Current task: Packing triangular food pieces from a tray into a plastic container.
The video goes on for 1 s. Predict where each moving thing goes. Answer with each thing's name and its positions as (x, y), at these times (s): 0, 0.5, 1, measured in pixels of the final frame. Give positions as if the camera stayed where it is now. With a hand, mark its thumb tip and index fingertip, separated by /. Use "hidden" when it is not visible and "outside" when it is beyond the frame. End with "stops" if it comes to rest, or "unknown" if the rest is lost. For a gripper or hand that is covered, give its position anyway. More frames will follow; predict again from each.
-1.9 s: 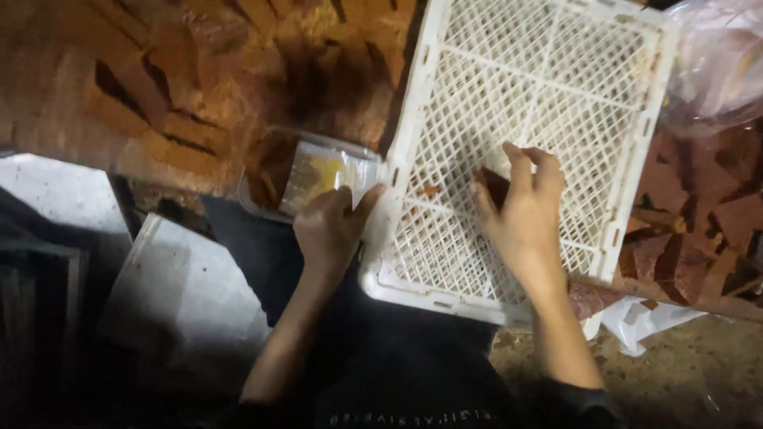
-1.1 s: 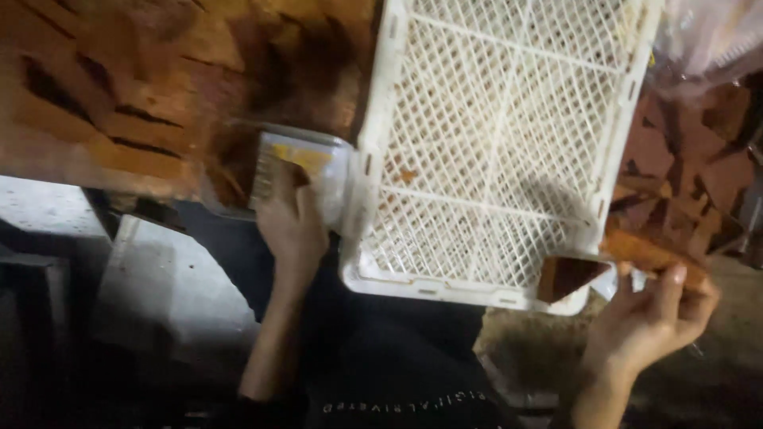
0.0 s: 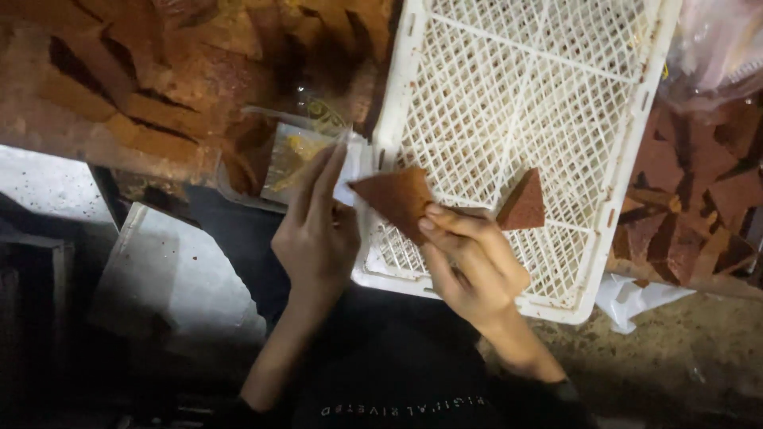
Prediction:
clear plastic wrapper: (328, 137) (396, 210) hidden
left hand: (337, 190)/(350, 148) (426, 285)/(448, 258) (354, 167)/(326, 198)
right hand: (411, 234)/(408, 234) (440, 211)/(420, 173) (552, 177)/(614, 161)

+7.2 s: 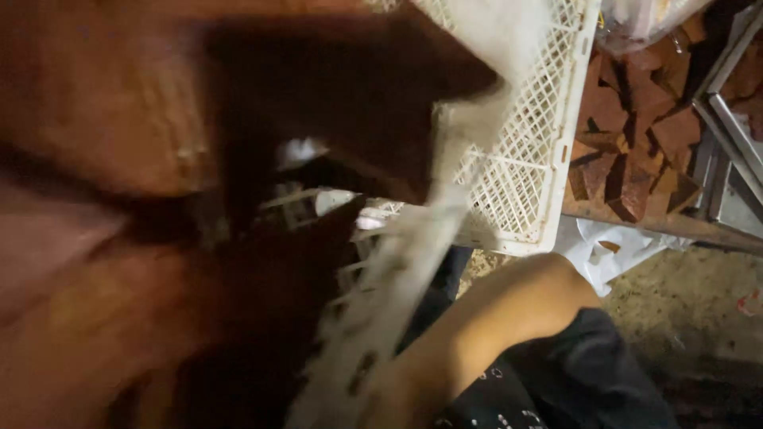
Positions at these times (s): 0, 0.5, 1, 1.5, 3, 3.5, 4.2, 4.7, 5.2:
white plastic tray of cake triangles: (215, 203) (516, 37) outside (480, 74) (458, 60) stops
clear plastic container of wrappers: hidden (269, 107) (269, 107) (269, 107) (244, 103) (248, 87) stops
brown triangular cake piece: hidden hidden hidden hidden hidden (395, 192) (392, 139) (400, 138) (334, 133)
right hand: (394, 409)/(395, 419) (400, 263)/(407, 272) (424, 228)/(420, 225) (573, 166)/(586, 172) (369, 222)/(376, 182) (397, 223)/(392, 185) (394, 157)/(407, 130) (406, 161)/(424, 136) (339, 164)/(358, 136)

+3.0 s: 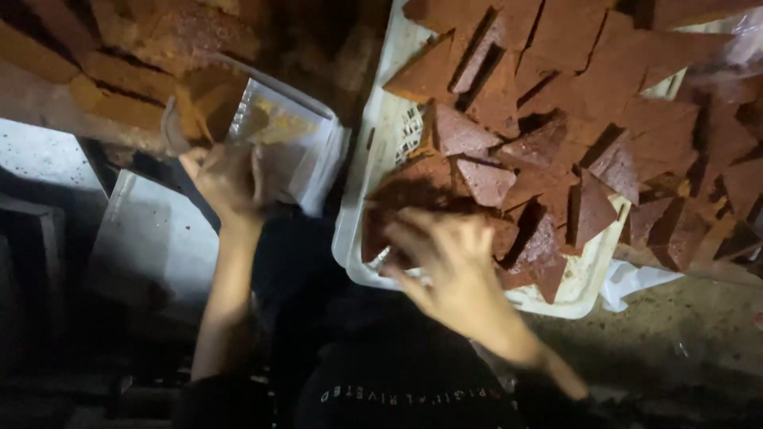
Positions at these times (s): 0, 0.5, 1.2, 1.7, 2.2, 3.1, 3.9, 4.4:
brown triangular cake piece: hidden (420, 234) (424, 187) (433, 181) (358, 178) (465, 185) hidden hidden
brown triangular cake piece: hidden hidden hidden hidden hidden hidden (472, 115) (454, 131)
clear plastic wrapper: hidden hidden (283, 132) (285, 133) (286, 128) (455, 165) hidden hidden
left hand: (255, 150)/(258, 156) (328, 173)/(322, 160) (337, 136)/(301, 168) (323, 151)/(314, 166) (318, 161)/(333, 126) (356, 224)/(362, 226) (354, 157)/(327, 176) (352, 144)/(328, 171)
right hand: (389, 276)/(401, 232) (418, 268)/(418, 227) (424, 207)/(442, 179) (437, 208)/(461, 181) (361, 212)/(386, 186) (498, 166)/(518, 116) (465, 142)/(502, 83) (461, 160)/(474, 110)

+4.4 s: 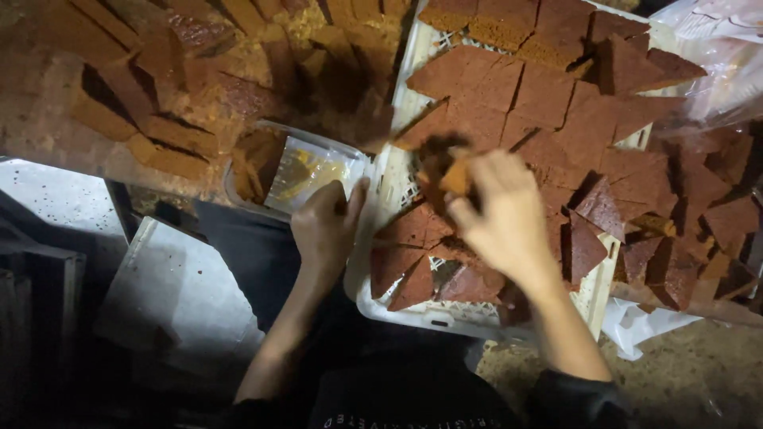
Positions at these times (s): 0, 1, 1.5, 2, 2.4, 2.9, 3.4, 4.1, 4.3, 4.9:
brown triangular cake piece: (453, 170) (486, 171) (489, 166) (366, 202) (360, 168) (376, 141) (390, 115) (441, 178) (462, 169) (393, 211)
clear plastic wrapper: hidden (316, 174) (308, 172) (320, 175) (381, 203) hidden hidden hidden hidden hidden
clear plastic wrapper: hidden hidden hidden hidden hidden hidden (308, 178) (308, 178) (312, 178) (400, 223)
left hand: (365, 183)/(343, 207) (337, 169)/(344, 188) (348, 196)/(345, 189) (340, 208)/(358, 173) (381, 254)/(403, 231) (363, 198)/(351, 202) (357, 220)/(343, 196) (332, 204)/(340, 196) (332, 210)/(342, 189) (413, 293)/(428, 269)
right hand: (460, 195)/(469, 154) (494, 182)/(510, 158) (503, 180)/(519, 158) (381, 235)/(392, 210) (384, 201)/(387, 172) (284, 136)/(283, 100) (398, 127)/(420, 92) (461, 197)/(479, 171) (469, 198)/(488, 174) (433, 235)/(409, 194)

